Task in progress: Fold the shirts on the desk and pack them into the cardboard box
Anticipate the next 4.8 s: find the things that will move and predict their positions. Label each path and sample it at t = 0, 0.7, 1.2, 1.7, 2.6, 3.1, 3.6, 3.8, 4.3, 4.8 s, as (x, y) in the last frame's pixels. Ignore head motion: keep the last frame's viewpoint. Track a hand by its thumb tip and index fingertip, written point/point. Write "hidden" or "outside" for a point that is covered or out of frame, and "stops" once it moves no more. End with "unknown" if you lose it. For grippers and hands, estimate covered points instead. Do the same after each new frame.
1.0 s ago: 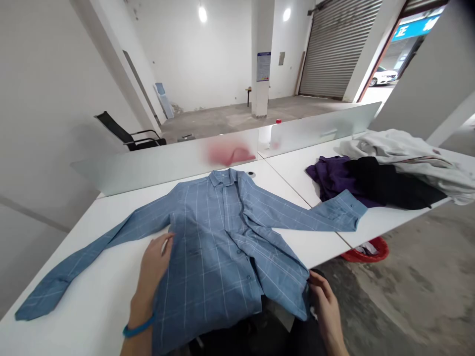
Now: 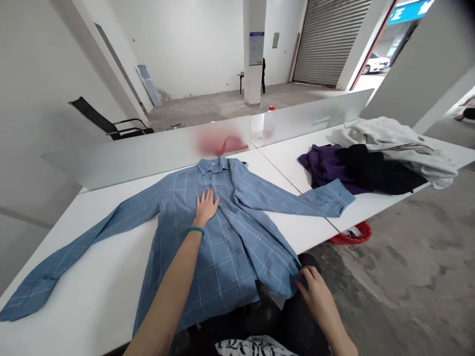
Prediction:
blue checked long-sleeve shirt: (221, 235) (212, 235) (187, 250) (184, 254) (197, 244) (201, 240) (205, 235) stops
left hand: (218, 199)/(213, 191) (215, 203)/(211, 195) (179, 221)/(175, 212) (176, 224)/(171, 216) (195, 220)/(189, 211) (203, 214)/(199, 205) (205, 217)/(201, 208) (199, 207)/(198, 204) (207, 184)/(203, 182) (204, 182)/(200, 179)
right hand: (298, 278)/(299, 278) (297, 263)/(295, 259) (327, 219)/(324, 208) (322, 216)/(325, 214) (262, 197)/(260, 189) unknown

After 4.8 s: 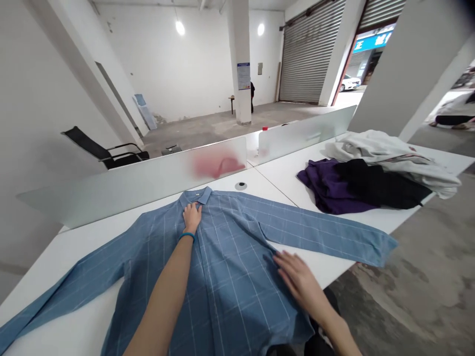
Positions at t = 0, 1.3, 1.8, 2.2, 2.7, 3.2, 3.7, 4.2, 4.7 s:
blue checked long-sleeve shirt: (206, 269) (206, 269) (200, 271) (198, 274) (201, 272) (199, 274) (193, 281) (205, 281) (211, 275)
left hand: (202, 207)/(197, 204) (102, 355)/(98, 337) outside outside outside outside (106, 336)/(124, 312) (139, 334)/(146, 309) (139, 339)/(146, 314)

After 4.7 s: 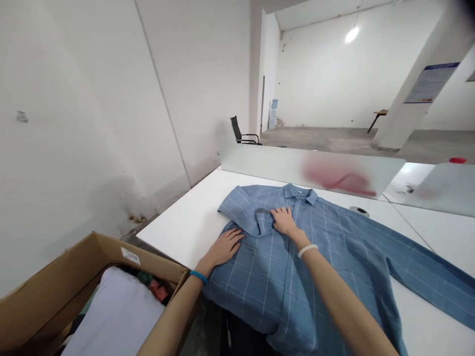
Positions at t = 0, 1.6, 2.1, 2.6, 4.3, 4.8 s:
blue checked long-sleeve shirt: (288, 257) (276, 255) (279, 256) (284, 257) (279, 269) (287, 272)
left hand: (240, 245)/(245, 237) (313, 304)/(316, 280) (310, 320)/(320, 311) (261, 331)/(267, 330) unknown
right hand: (278, 221)/(271, 211) outside unknown

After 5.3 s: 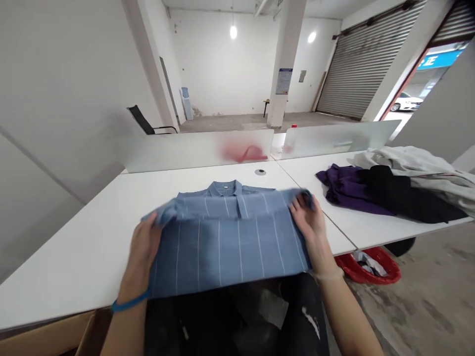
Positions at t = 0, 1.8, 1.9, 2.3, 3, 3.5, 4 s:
blue checked long-sleeve shirt: (229, 240) (236, 239) (241, 241) (244, 240) (210, 241) (210, 241) (211, 245)
left hand: (164, 204)/(173, 203) (270, 279)/(281, 262) (283, 282)/(288, 261) (264, 254)/(263, 234) (163, 259)/(156, 255) (169, 265)/(162, 252) (174, 283)/(162, 285)
right hand: (312, 193)/(300, 196) (316, 267)/(310, 259) (325, 260)/(318, 253) (330, 246)/(321, 238) (199, 287)/(187, 269) (223, 286)/(211, 283) (232, 295)/(220, 269)

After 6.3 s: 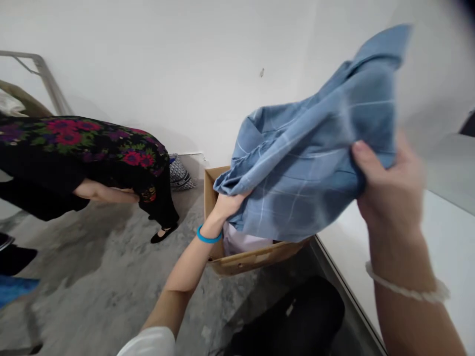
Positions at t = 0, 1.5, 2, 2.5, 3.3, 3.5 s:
blue checked long-sleeve shirt: (312, 158) (242, 220) hidden hidden hidden hidden
left hand: (253, 188)/(247, 181) (267, 234)/(268, 223) outside unknown
right hand: (336, 143)/(334, 129) (348, 241)/(354, 227) unknown

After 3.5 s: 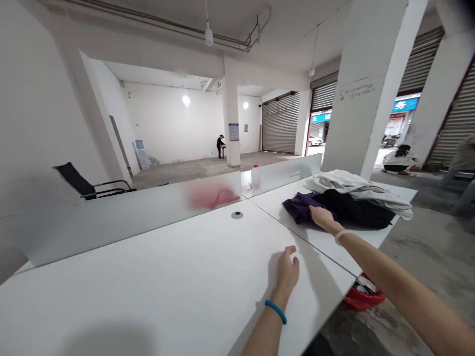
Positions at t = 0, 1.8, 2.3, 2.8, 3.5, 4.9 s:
purple shirt: (304, 208) (202, 275) (240, 309) (240, 298) (213, 282) (233, 316)
right hand: (312, 212)/(308, 212) (244, 224)/(240, 223) (246, 253)/(240, 248) (263, 255)/(267, 252) (281, 258)/(273, 249) (284, 322)/(270, 316)

